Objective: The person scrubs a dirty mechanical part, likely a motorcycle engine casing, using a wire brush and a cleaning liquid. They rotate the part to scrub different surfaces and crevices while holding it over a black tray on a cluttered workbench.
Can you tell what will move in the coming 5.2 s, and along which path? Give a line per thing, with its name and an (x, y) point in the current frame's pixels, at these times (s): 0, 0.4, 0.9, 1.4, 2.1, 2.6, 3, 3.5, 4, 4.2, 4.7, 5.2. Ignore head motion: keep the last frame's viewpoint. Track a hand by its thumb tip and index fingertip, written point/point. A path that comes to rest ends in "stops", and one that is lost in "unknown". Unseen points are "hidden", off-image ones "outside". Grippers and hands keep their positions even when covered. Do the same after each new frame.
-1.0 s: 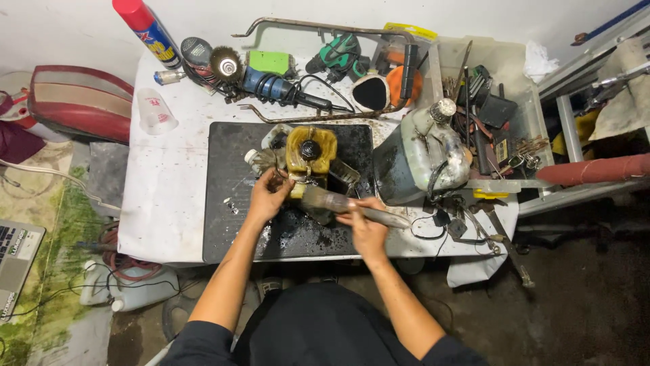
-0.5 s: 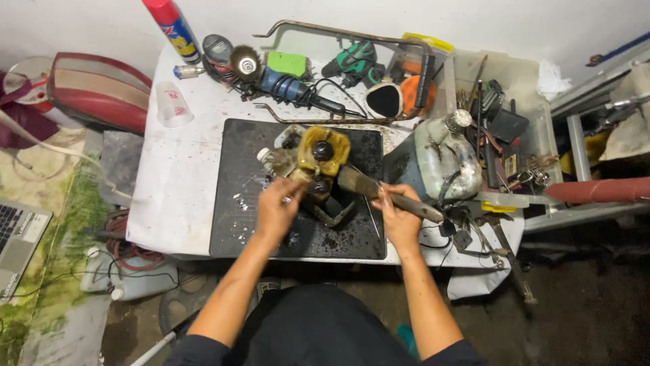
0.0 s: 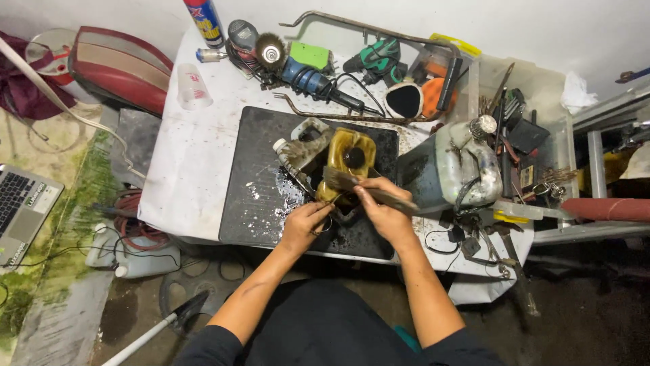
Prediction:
cleaning brush with long handle: (368, 190) (355, 198) (388, 205) (382, 209) (383, 201) (376, 206) (378, 207) (377, 200) (366, 185) (386, 173) (374, 194) (375, 205)
yellow plastic fuel tank with black cap: (346, 166) (347, 162) (341, 160) (339, 160) (335, 158) (341, 153) (347, 151) (335, 152) (323, 152) stops
left hand: (325, 215)/(332, 207) (326, 218)/(336, 206) (310, 198)/(315, 190) (309, 172)/(309, 170) (303, 172)/(303, 170) (332, 182)/(290, 149) (348, 173)/(331, 127) (335, 157)/(328, 130) (317, 135)/(311, 118) stops
right hand: (355, 187)/(357, 185) (343, 197)/(341, 193) (381, 205)/(377, 203) (379, 204)/(381, 204) (373, 195)/(377, 194) (365, 203)/(367, 198) (369, 206)/(370, 200) (369, 201)/(369, 194) (359, 188)/(357, 184) (377, 169)/(379, 164) (370, 192)/(373, 190) (376, 202)/(376, 202)

